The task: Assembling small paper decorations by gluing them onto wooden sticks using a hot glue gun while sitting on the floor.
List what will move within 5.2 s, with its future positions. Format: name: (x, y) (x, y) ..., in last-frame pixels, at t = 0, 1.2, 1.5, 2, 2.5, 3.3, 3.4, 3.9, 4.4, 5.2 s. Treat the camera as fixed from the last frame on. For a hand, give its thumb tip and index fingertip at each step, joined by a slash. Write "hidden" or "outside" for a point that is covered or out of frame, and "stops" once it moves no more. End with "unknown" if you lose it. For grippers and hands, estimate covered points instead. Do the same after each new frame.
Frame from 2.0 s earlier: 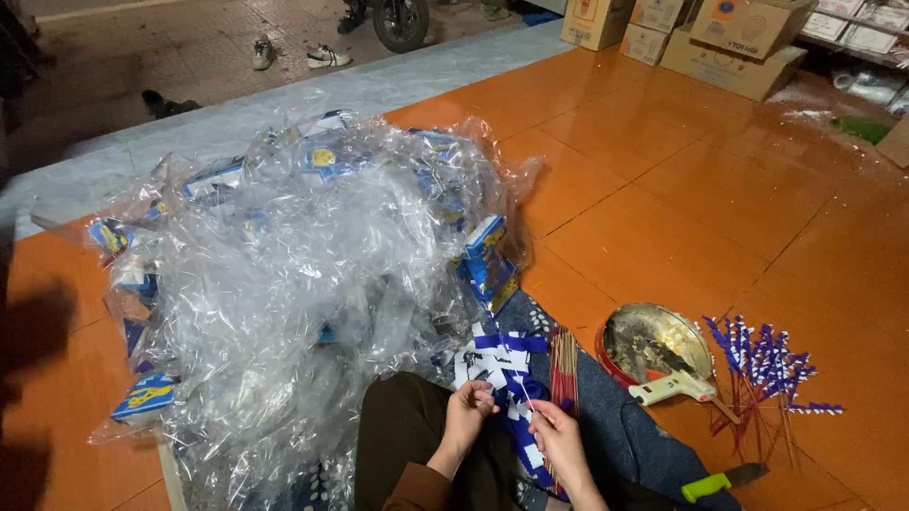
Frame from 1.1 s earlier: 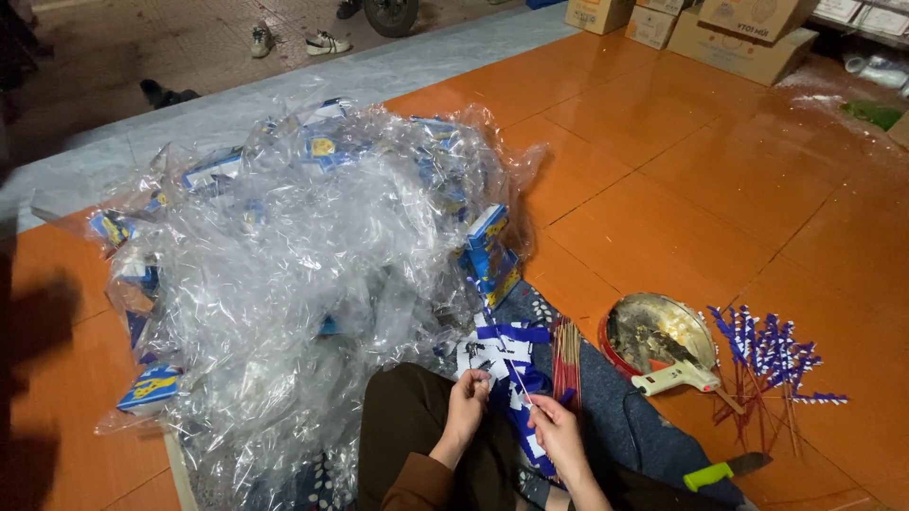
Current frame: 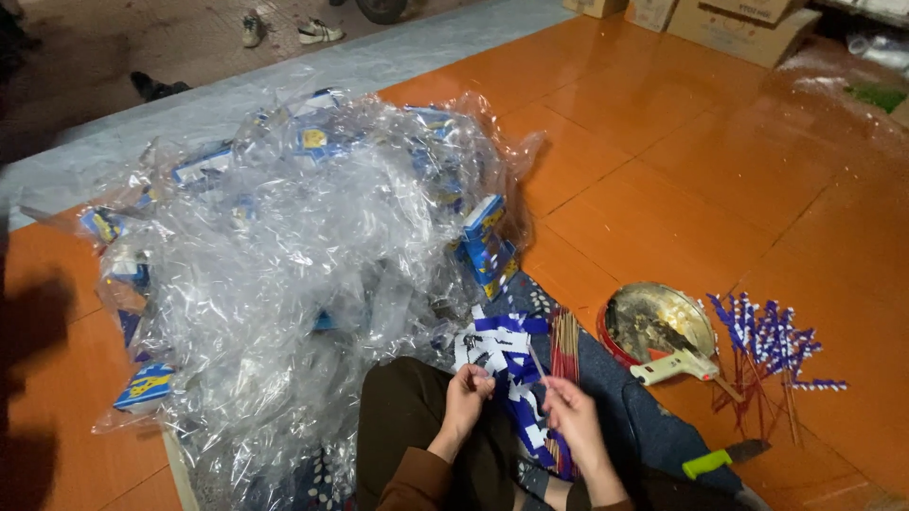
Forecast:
blue and white paper strip: hidden (556, 390) (556, 390) (546, 380) (541, 374) (526, 382) (520, 385) (503, 395) (497, 384) (468, 344)
left hand: (492, 381)/(486, 379) (491, 396)/(494, 379) (496, 379)/(493, 376) (491, 385)/(494, 367) (492, 389)/(499, 368) (503, 382)/(507, 367) (506, 375)/(514, 363) (501, 382)/(500, 384) (494, 371)/(494, 373) (462, 323)/(458, 319)
right hand: (548, 395)/(540, 379) (747, 381)/(767, 370) (565, 382)/(566, 387) (544, 386)/(547, 381) (541, 384)/(539, 387) (527, 392)/(527, 401) (523, 395)/(522, 401) (543, 398)/(540, 395) (562, 389)/(567, 392) (538, 389)/(528, 374)

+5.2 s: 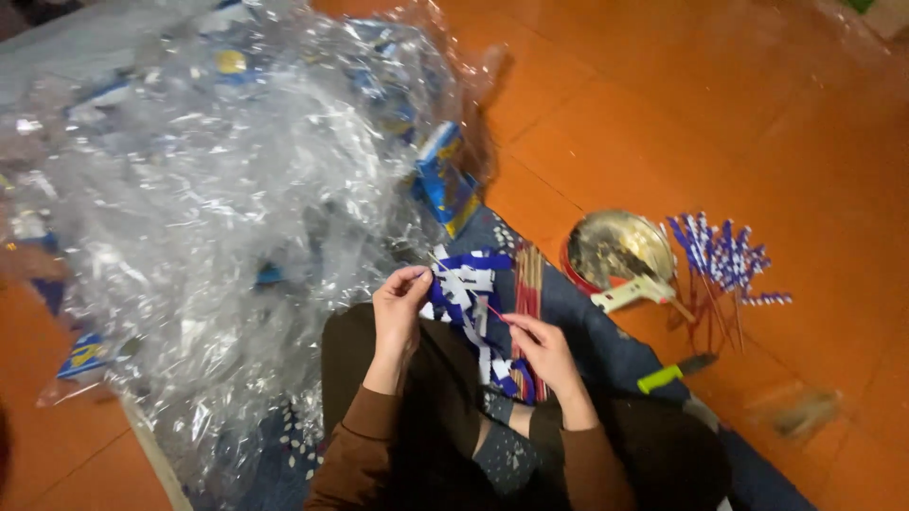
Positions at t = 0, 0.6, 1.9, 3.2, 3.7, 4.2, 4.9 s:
blue and white paper strip: (438, 295) (428, 303) (479, 327) (476, 347) (462, 312) stops
thin red wooden stick: (494, 311) (491, 325) (537, 353) (525, 348) (522, 338) (529, 334) (522, 339)
left hand: (429, 273)/(425, 269) (415, 282)/(417, 275) (476, 319)/(474, 313) (476, 320)/(475, 317) (451, 286)/(446, 290) (462, 298)/(451, 289) (454, 293)/(447, 295)
right hand: (513, 333)/(503, 319) (513, 341)/(499, 328) (492, 332)/(481, 313) (492, 333)/(479, 325) (495, 326)/(497, 327) (506, 318)/(508, 326) (494, 331)/(488, 326)

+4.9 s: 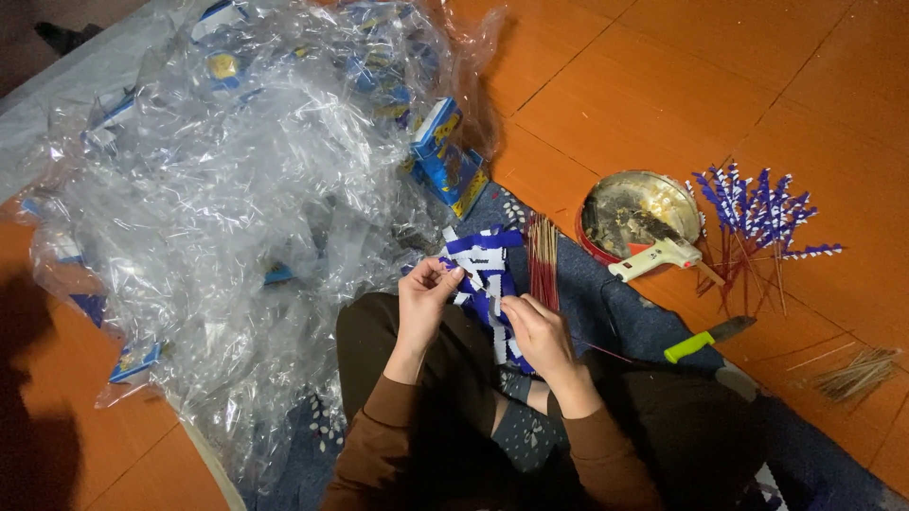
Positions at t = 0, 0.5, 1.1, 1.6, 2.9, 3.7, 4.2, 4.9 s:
blue and white paper strip: (473, 287) (474, 288) (480, 289) (481, 291) (492, 297) (494, 300) (494, 293) (483, 296)
left hand: (462, 269)/(455, 271) (468, 272)/(460, 275) (474, 269)/(461, 263) (480, 277)/(472, 287) (491, 281)/(480, 281) (498, 292)/(484, 293) stops
right hand: (503, 305)/(498, 300) (508, 302)/(504, 297) (504, 301)/(503, 298) (508, 303)/(505, 298) (511, 300)/(510, 294) (519, 299)/(493, 282) (518, 299)/(496, 283) (508, 306)/(495, 290)

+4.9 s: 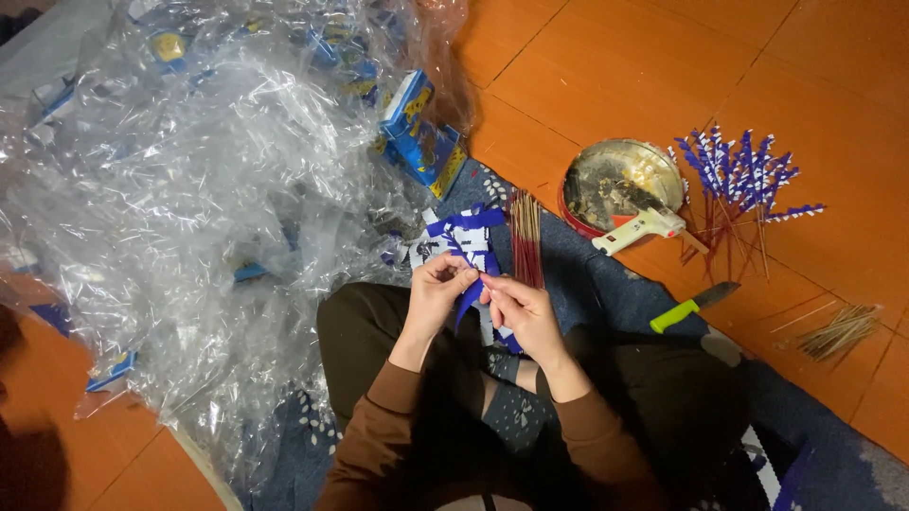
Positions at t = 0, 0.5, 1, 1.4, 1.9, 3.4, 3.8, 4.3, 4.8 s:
blue and white paper strip: (467, 281) (454, 258) (451, 247) (454, 243) (442, 238) (444, 244) (445, 253) stops
thin red wooden stick: (511, 297) (500, 288) (497, 284) (493, 283) (484, 272) (483, 284) (479, 299) stops
left hand: (480, 271)/(472, 272) (465, 256)/(460, 264) (473, 266)/(465, 267) (481, 265)/(468, 265) (477, 264)/(467, 263) (469, 273)/(469, 272) (467, 281)/(468, 283) (470, 283)/(470, 286) (468, 288)/(468, 291)
right hand: (494, 291)/(479, 275) (486, 287)/(487, 286) (491, 283)/(489, 285) (488, 282)/(493, 279) (490, 280)/(494, 279) (491, 298)/(491, 291) (609, 255)/(610, 254) (654, 230)/(639, 239) (635, 223)/(642, 213)

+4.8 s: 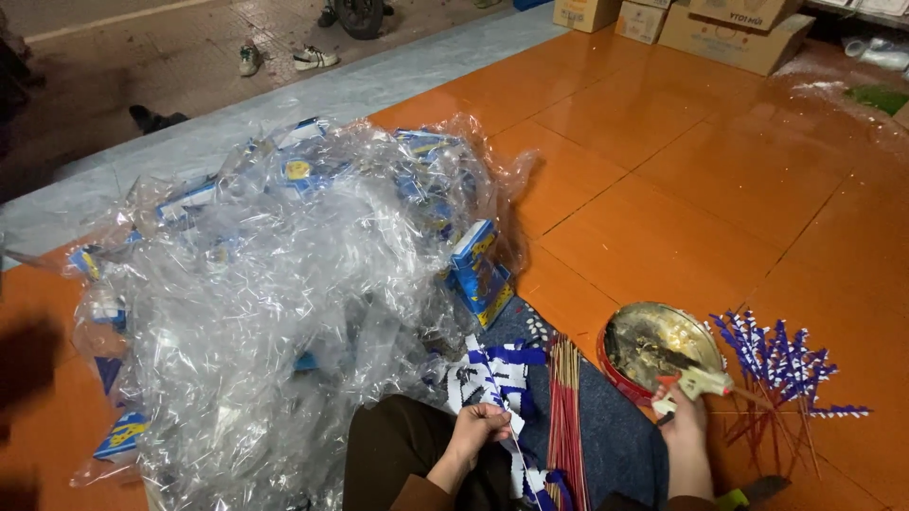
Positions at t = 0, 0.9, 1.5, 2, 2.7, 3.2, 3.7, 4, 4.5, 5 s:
blue and white paper strip: (489, 376) (489, 383) (488, 382) (450, 208) (481, 309) (478, 310) (481, 313) stops
thin red wooden stick: (510, 426) (511, 434) (510, 433) (477, 268) (509, 377) (508, 373) (514, 371) (517, 372) stops
white hot glue gun: (692, 376) (697, 398) (693, 399) (694, 398) (645, 408) (611, 446) (604, 449) (599, 448) (594, 444) (591, 442)
left hand: (507, 415)/(506, 419) (506, 420)/(503, 422) (505, 421)/(504, 423) (466, 247)/(465, 248) (500, 354)/(497, 357) (496, 354)/(494, 354) (502, 352)/(499, 354) (505, 356)/(503, 358) stops
right hand: (672, 385)/(678, 377) (658, 409)/(667, 393) (656, 409)/(656, 402) (656, 407)/(657, 397) (617, 430)/(624, 395) (596, 480)/(588, 467) (592, 483)/(587, 472) (587, 481)/(582, 461) stops

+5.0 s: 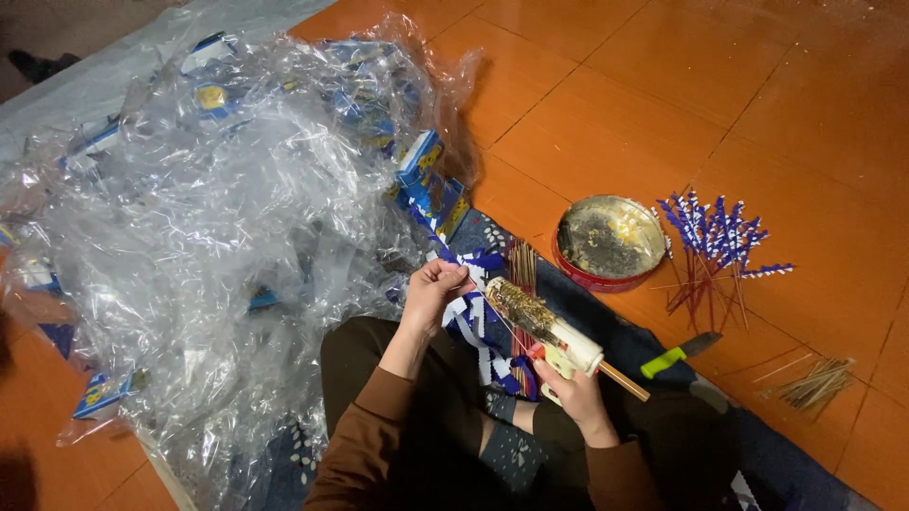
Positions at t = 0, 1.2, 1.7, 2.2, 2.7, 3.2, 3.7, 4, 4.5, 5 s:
blue and white paper strip: (433, 236) (445, 245) (425, 251) (422, 249) (422, 249) (425, 258) (437, 265) stops
thin red wooden stick: (474, 287) (489, 306) (476, 292) (476, 298) (476, 298) (478, 302) (479, 307) stops
white hot glue gun: (545, 334) (625, 268) stops
left hand: (461, 270)/(458, 275) (473, 277)/(469, 283) (461, 277)/(458, 282) (458, 276)/(456, 284) (459, 277)/(456, 286) (462, 282)/(458, 292) (469, 297)/(452, 286) stops
right hand: (542, 367)/(540, 349) (572, 289)/(574, 278) (495, 319)/(501, 318) (494, 319)/(500, 321) (496, 322)/(496, 320) (500, 327)/(498, 318) (503, 335)/(495, 322) (500, 330)/(493, 322) (497, 331)/(492, 328) (496, 333)/(488, 337)

